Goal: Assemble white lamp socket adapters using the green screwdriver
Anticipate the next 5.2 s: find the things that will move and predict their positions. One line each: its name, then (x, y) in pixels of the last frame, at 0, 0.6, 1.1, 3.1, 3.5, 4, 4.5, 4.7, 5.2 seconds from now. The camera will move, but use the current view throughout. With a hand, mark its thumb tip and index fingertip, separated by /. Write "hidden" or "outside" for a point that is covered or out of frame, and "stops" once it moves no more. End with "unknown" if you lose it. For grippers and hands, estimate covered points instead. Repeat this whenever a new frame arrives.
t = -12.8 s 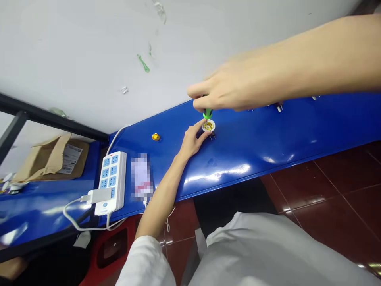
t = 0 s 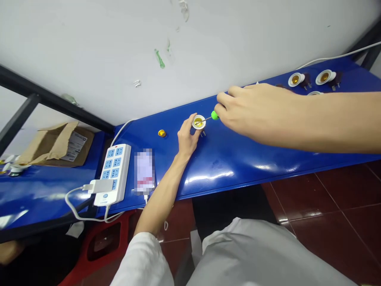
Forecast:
green screwdriver: (215, 115) (214, 114) (216, 115) hidden (205, 121) hidden hidden hidden (202, 118)
left hand: (204, 127)/(197, 114) (204, 127)/(197, 114) (204, 128)/(197, 116) (199, 126)/(195, 117) (200, 126)/(196, 118) (201, 127)/(199, 123) stops
right hand: (231, 125)/(227, 118) (247, 117)/(235, 118) (247, 116)/(234, 114) (214, 126)/(206, 125) (220, 121)/(212, 118) (216, 116)/(208, 114) (214, 114)/(206, 112) (210, 119)/(204, 114) (217, 116)/(218, 114)

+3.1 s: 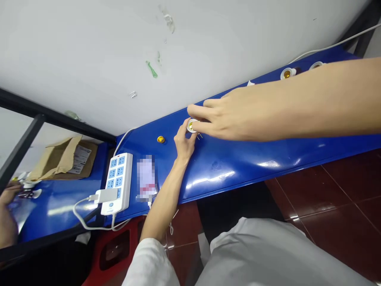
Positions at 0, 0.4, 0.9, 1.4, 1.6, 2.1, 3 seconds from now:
right hand: (207, 129)/(201, 128) (212, 124)/(205, 121) (208, 119)/(201, 118) (206, 118)/(199, 116) (202, 123)/(198, 118) (208, 119)/(211, 116) (208, 111)/(209, 113)

